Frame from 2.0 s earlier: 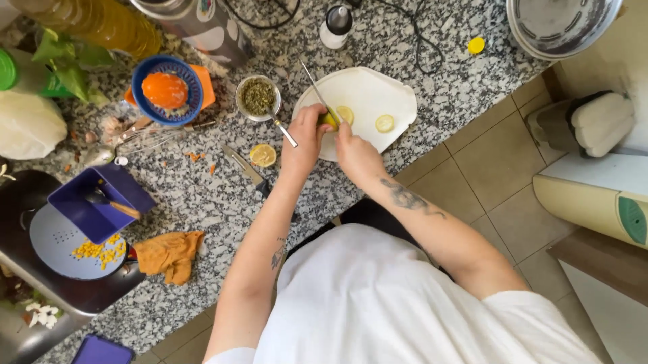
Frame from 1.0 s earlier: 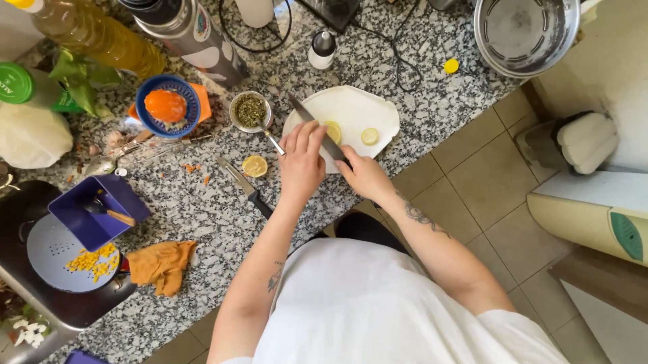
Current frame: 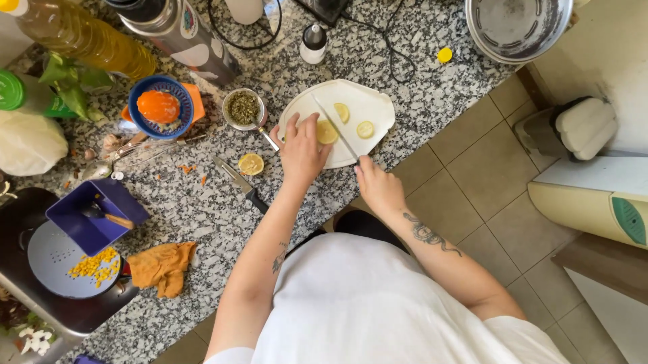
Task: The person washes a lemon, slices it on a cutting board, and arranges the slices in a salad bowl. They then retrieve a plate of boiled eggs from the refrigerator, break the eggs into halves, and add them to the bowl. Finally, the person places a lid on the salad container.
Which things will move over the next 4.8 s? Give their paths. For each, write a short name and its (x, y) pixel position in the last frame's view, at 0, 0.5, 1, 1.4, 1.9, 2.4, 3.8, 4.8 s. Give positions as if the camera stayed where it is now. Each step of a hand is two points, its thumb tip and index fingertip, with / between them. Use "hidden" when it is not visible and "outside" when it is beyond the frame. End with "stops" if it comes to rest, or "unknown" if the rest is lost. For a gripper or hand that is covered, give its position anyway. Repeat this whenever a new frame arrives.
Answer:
large black-handled kitchen knife: (340, 135) (327, 127) (324, 119) (357, 117) (349, 103) (349, 103) hidden hidden
lemon half-slices: (326, 131) (327, 130) (332, 141) (332, 137) (329, 135) (394, 198) outside outside
lemon half-slice: (342, 112) (342, 112) (342, 112) (342, 112) (347, 128) (449, 247) outside outside
left hand: (326, 145)/(315, 117) (328, 146)/(317, 121) (329, 154)/(321, 127) (323, 150)/(320, 121) (321, 145)/(325, 127) (391, 196)/(406, 184) outside outside
right hand: (356, 170)/(359, 162) (337, 158)/(343, 159) (337, 154)/(343, 151) (367, 143)/(374, 133) (339, 143)/(344, 132) (401, 208)/(399, 208) outside outside

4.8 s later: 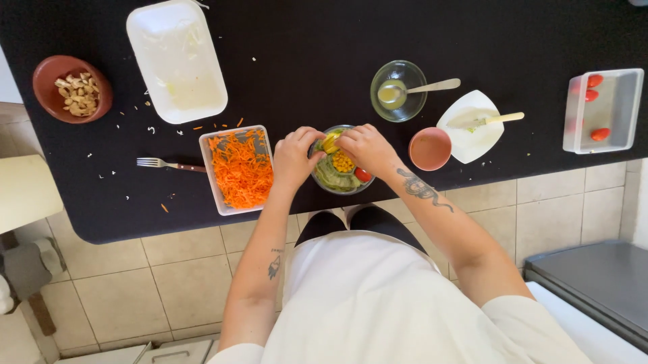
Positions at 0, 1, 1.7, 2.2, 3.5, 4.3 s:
lemon half-slices: (327, 145) (332, 144) (329, 148) (334, 143) (340, 131) (340, 131)
left hand: (323, 156)/(324, 138) (322, 149)/(320, 144) (312, 151)/(309, 147) (331, 152)/(331, 136) (303, 167)/(301, 156) (327, 157)/(311, 138)
right hand: (338, 147)/(341, 145) (339, 130)/(337, 123) (332, 140)/(329, 129) (361, 130)/(358, 127) (397, 137)/(389, 129) (390, 171)/(393, 166)

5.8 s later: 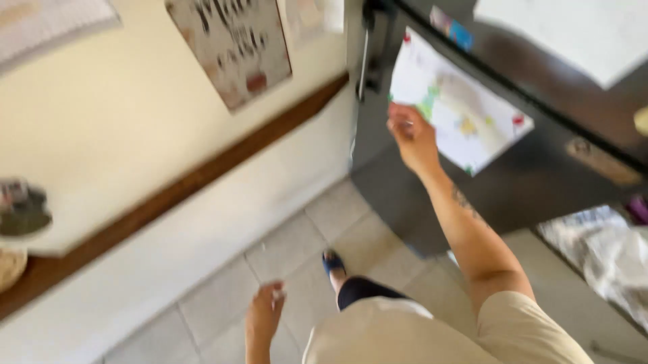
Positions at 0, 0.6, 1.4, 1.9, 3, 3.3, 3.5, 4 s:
dark gray freezer door: (547, 51) outside (632, 168) outside outside outside outside outside
oval metal plate: hidden hidden hidden outside outside outside (560, 53) (414, 355)
boiled egg half: hidden hidden hidden hidden outside outside (581, 30) (456, 359)
boiled egg half: hidden hidden hidden hidden outside outside (580, 60) outside
left hand: (283, 295)/(281, 285) (229, 206)/(236, 198) (306, 215)/(319, 214) (344, 193)/(351, 196) (377, 130)/(387, 134) (394, 135)/(404, 140) (413, 157)/(424, 161) (504, 344)/(511, 361)
right hand: (392, 123)/(392, 110) outside unknown

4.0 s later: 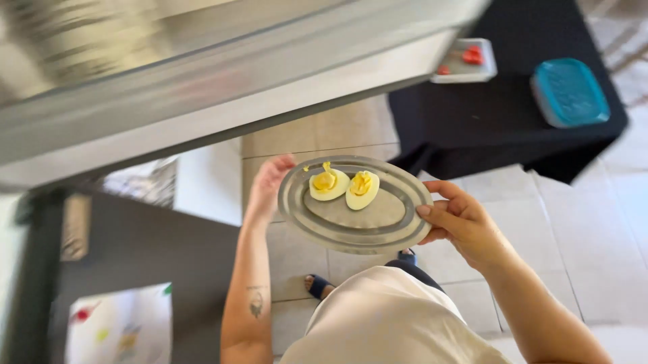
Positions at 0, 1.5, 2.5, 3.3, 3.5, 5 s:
dark gray freezer door: (223, 86) (226, 306) hidden hidden hidden hidden
oval metal plate: (354, 204) (454, 146) (379, 30) (476, 18) (479, 33) (471, 40)
boiled egg half: (328, 184) (431, 135) (372, 19) (485, 12) (489, 27) (484, 36)
boiled egg half: (362, 189) (460, 136) (387, 23) (480, 20) (482, 35) (475, 43)
left hand: (280, 167)/(284, 157) (283, 270)/(284, 246) (310, 8)/(315, 8) outside outside unknown
right hand: (422, 211)/(413, 189) (503, 146)/(492, 141) (407, 39)/(409, 37) (467, 35)/(473, 39) (469, 49)/(475, 54) (345, 84)/(344, 85)

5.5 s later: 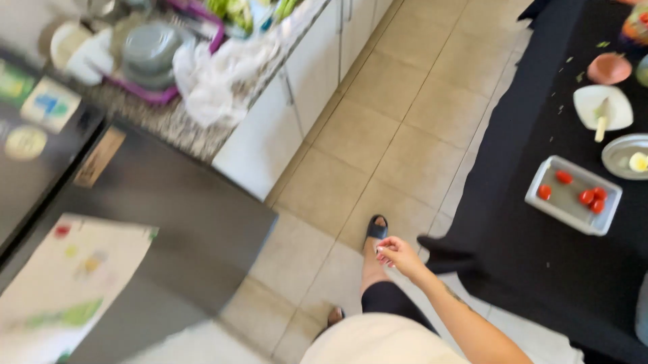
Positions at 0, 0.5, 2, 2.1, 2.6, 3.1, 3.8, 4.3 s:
refrigerator door with child's drawing: (132, 263) hidden (288, 315) (296, 302) (303, 293) (280, 342) (282, 337) (279, 357)
right hand: (380, 247)/(381, 244) (407, 314)/(407, 308) (438, 317)/(436, 298) (452, 290)/(444, 271) (466, 268)/(455, 248) (438, 346)/(435, 312) (421, 342)/(425, 322) outside/(419, 346)

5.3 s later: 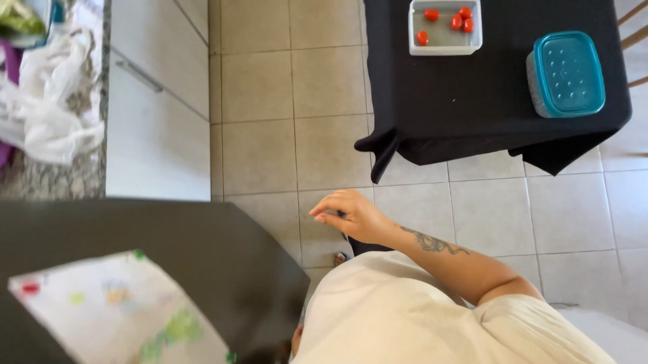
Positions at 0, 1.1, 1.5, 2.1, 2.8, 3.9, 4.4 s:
right hand: (317, 218)/(313, 216) outside outside outside outside outside outside

